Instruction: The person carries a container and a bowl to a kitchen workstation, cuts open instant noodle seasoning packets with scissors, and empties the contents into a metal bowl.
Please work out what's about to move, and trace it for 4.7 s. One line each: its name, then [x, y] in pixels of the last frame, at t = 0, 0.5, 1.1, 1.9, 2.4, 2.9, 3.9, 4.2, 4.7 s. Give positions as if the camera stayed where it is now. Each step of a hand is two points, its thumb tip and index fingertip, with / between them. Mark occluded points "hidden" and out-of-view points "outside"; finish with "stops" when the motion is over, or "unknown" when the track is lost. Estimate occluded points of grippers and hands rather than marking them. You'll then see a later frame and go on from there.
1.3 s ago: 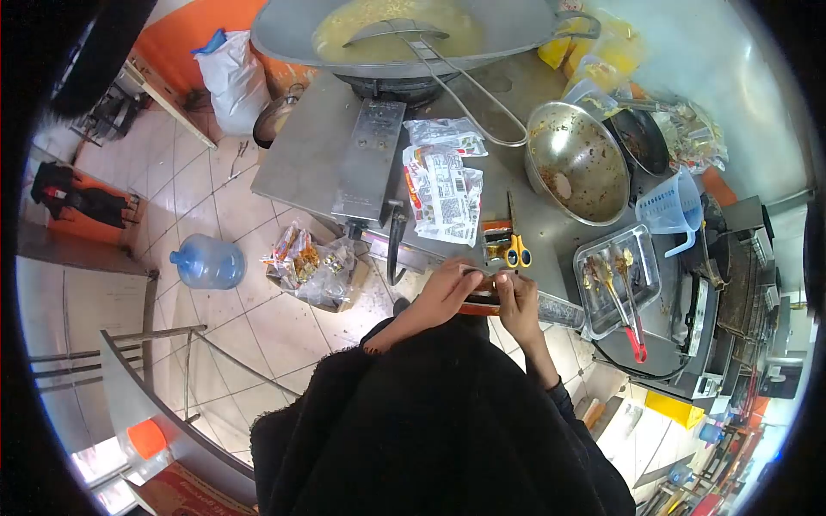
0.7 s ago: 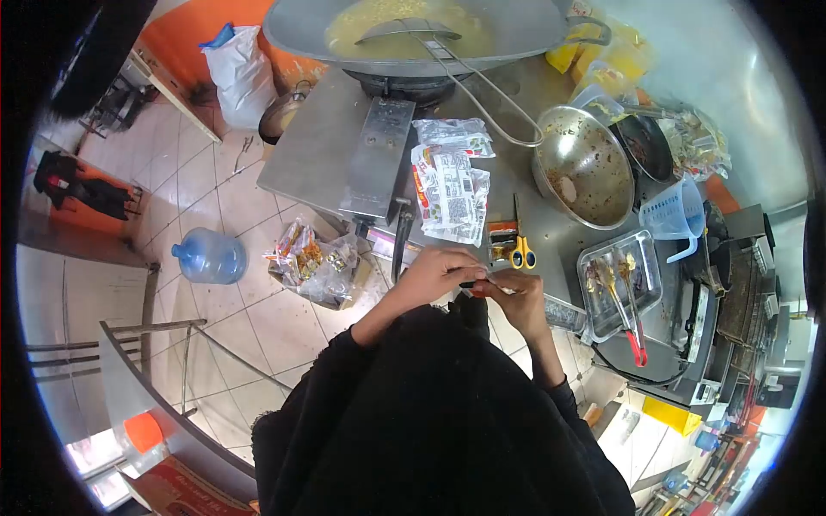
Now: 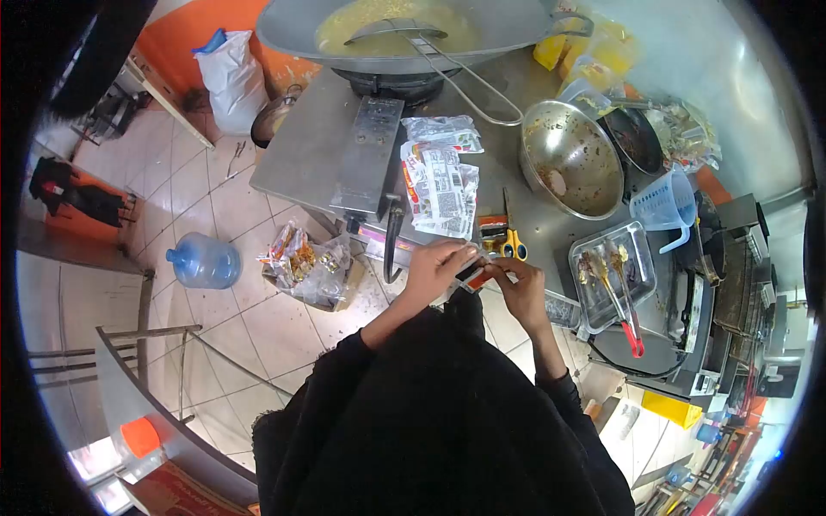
orange and brown seasoning packet: [474, 273] [481, 262] [487, 240] [499, 191] [499, 191] [496, 194] [481, 198] stops
yellow-handled scissors: [510, 233] [510, 233] [511, 235] [556, 239] [568, 244] [556, 241] [543, 234] [540, 232] [533, 225]
left hand: [469, 254]/[471, 249] [454, 234]/[469, 252] [489, 250]/[488, 222] [498, 195]/[486, 169] [503, 196]/[491, 169] [499, 202]/[487, 174] [487, 203]/[477, 179] [492, 209]/[482, 184] [493, 210]/[486, 190]
right hand: [492, 268]/[492, 264] [517, 260]/[516, 257] [508, 255]/[516, 243] [544, 274]/[549, 245] [564, 281]/[572, 243] [561, 278]/[568, 243] [552, 272]/[555, 236] [548, 267]/[550, 233] [540, 258]/[540, 226]

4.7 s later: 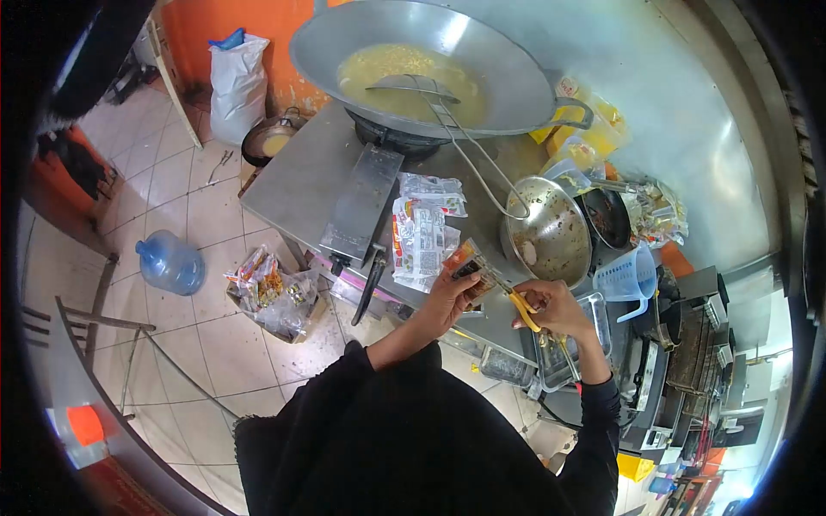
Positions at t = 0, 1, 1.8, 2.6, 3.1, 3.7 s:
orange and brown seasoning packet: [470, 268] [477, 269] [465, 252] [556, 240] [547, 241] [558, 239]
yellow-handled scissors: [511, 294] [503, 280] [471, 288] [483, 267] stops
left hand: [476, 276]/[471, 256] [482, 279]/[482, 265] [465, 253]/[472, 236] [543, 236]/[552, 233] [550, 228]/[550, 223] [555, 231]/[557, 229]
right hand: [514, 323]/[516, 295] [505, 305]/[505, 285] [479, 282]/[477, 267] [570, 257]/[573, 248] [559, 247]/[559, 243] [561, 238]/[563, 237]

